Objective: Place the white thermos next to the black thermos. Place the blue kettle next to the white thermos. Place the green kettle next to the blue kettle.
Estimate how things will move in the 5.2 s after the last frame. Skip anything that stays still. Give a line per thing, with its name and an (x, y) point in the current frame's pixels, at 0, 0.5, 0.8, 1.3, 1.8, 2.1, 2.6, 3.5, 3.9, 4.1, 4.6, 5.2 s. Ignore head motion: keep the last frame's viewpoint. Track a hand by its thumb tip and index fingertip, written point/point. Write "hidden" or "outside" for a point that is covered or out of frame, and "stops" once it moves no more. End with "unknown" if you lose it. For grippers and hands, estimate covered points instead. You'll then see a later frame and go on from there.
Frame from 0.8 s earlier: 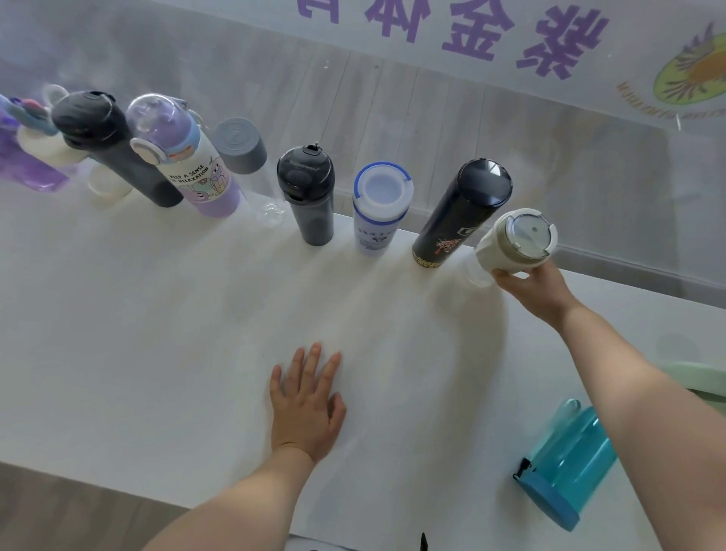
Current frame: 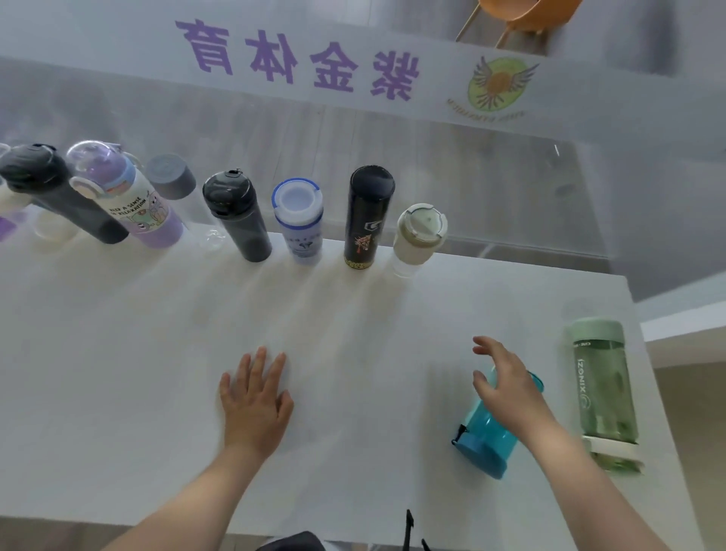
blue plastic bottle: (493, 426) (498, 423) (510, 430) (541, 432) (571, 432) (543, 395) (508, 291) (490, 244) (485, 246) stops
green translucent bottle: (605, 392) (605, 392) (605, 392) (605, 392) (605, 392) (605, 392) (605, 392) (605, 392) (605, 392) (608, 393) (598, 390) (637, 408)
left hand: (282, 397)/(279, 364) (403, 427)/(397, 396) (513, 475)/(493, 425) (572, 449)/(535, 398) (594, 453)/(583, 389) (457, 390)/(433, 353) (389, 402)/(373, 373) (384, 410)/(374, 374) (388, 408)/(375, 376) (420, 414)/(412, 379) (573, 463)/(562, 411) (677, 463)/(663, 404)
right hand: (475, 372)/(473, 340) (530, 457)/(506, 399) (539, 460)/(516, 405) (536, 450)/(540, 400) (535, 449)/(554, 410) (520, 418)/(542, 383) (482, 309)/(511, 289) (464, 260)/(495, 239) (528, 326)/(540, 294) (595, 373)/(604, 342) (604, 432)/(636, 407) (685, 409)/(648, 414)

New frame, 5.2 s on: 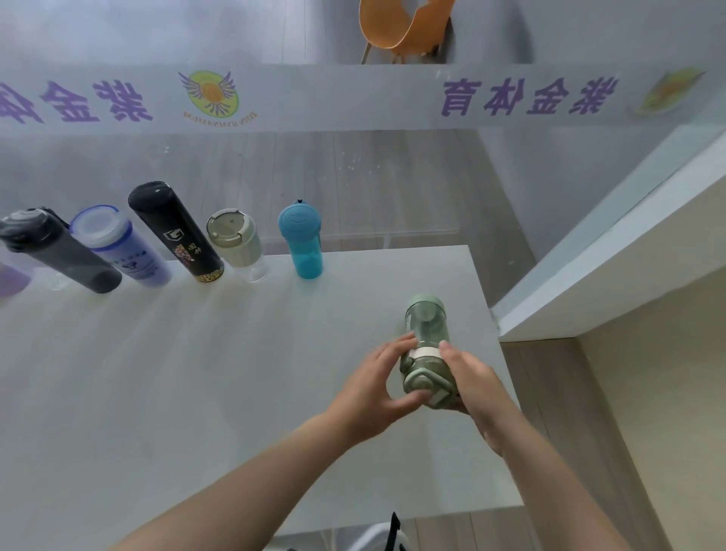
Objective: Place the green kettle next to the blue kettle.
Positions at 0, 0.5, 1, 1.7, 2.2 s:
green translucent bottle: (428, 354) (424, 327) (419, 314) (403, 245) (399, 221)
left hand: (428, 391)/(421, 342) (437, 316)/(402, 310) (399, 327)/(389, 302) (294, 396)/(268, 338) (293, 395)/(267, 337)
right hand: (442, 343)/(425, 355) (429, 365)/(455, 323) (389, 333)/(426, 307) (372, 258)/(403, 237) (367, 233)/(395, 218)

